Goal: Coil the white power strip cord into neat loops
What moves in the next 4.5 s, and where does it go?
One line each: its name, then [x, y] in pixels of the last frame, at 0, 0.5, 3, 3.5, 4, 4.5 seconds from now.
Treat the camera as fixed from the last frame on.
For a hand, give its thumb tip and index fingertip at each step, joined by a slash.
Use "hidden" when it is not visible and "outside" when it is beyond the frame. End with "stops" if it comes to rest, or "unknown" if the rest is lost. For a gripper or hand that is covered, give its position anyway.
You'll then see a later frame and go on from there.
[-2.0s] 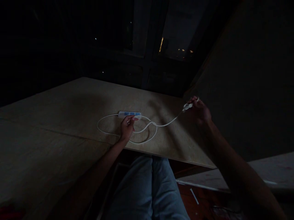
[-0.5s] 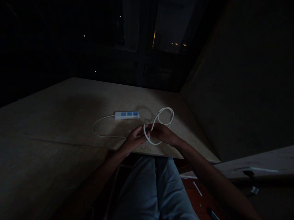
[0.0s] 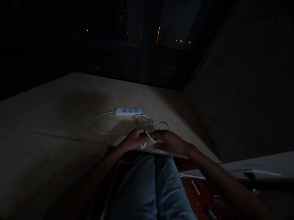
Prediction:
white power strip with cord: [128, 112] [128, 112] [124, 112] [132, 115] [138, 116] [138, 116]
left hand: [150, 138]/[148, 138] [142, 125]/[138, 132] [94, 106]/[93, 109] [87, 114]/[92, 113] [79, 119]/[82, 118] [102, 117]/[104, 121]
right hand: [152, 148]/[146, 139] [166, 112]/[170, 107] [176, 115]/[178, 118] unknown

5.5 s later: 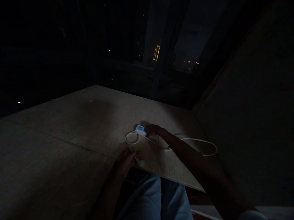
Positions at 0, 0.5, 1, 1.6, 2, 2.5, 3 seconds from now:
white power strip with cord: [145, 131] [152, 104] [208, 73] [205, 133] [199, 133] [208, 126] [211, 127]
left hand: [137, 152]/[135, 148] [145, 147]/[149, 146] [151, 138]/[153, 139] [145, 136]/[148, 138] [139, 134]/[142, 140] [143, 140]/[140, 136] [140, 136]/[138, 136]

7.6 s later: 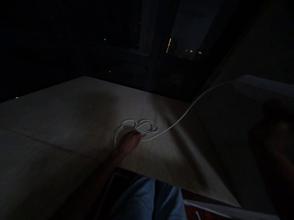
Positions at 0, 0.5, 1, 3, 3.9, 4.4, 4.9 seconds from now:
white power strip with cord: [269, 87] [262, 104] [207, 121] [151, 141] [160, 137] [160, 147] [185, 142]
left hand: [140, 137]/[140, 139] [140, 131]/[137, 136] [133, 131]/[134, 130] [150, 140]/[147, 135] [155, 143]/[155, 137] [162, 137]/[160, 137] [139, 132]/[139, 132]

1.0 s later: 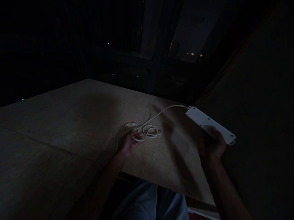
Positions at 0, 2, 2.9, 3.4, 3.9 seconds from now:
white power strip with cord: [211, 125] [153, 145] [163, 141] [163, 151] [189, 147]
left hand: [135, 134]/[136, 133] [152, 144]/[149, 139] [157, 147]/[157, 140] [165, 141]/[163, 141] [142, 135]/[142, 135]
right hand: [212, 129]/[216, 127] [158, 137]/[156, 139] [161, 149]/[155, 144] [166, 151]/[162, 143] [188, 149]/[186, 144]

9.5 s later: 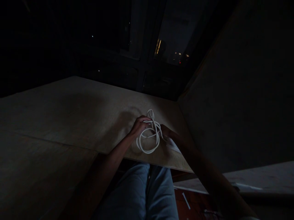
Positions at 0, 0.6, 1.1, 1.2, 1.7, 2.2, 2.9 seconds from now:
white power strip with cord: [172, 144] [172, 145] [184, 146] [179, 144] [181, 142] [185, 144] [187, 145]
left hand: [149, 124]/[151, 122] [141, 125]/[142, 122] [140, 128]/[141, 125] [139, 128]/[139, 125] [133, 125]/[131, 121] [130, 123]/[128, 120] [141, 130]/[142, 118]
right hand: [152, 128]/[155, 130] [158, 132]/[152, 130] [161, 132]/[161, 128] [172, 129]/[170, 128] [206, 135]/[207, 136] unknown

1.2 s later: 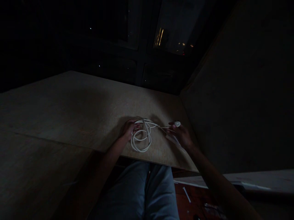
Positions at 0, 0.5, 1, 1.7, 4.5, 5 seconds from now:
white power strip with cord: [180, 142] [183, 140] [187, 142] [189, 145] [177, 139] [174, 165]
left hand: [137, 125]/[137, 121] [131, 122]/[129, 117] [127, 120]/[125, 116] [137, 127]/[139, 114] unknown
right hand: [173, 126]/[171, 125] [211, 132]/[212, 133] unknown

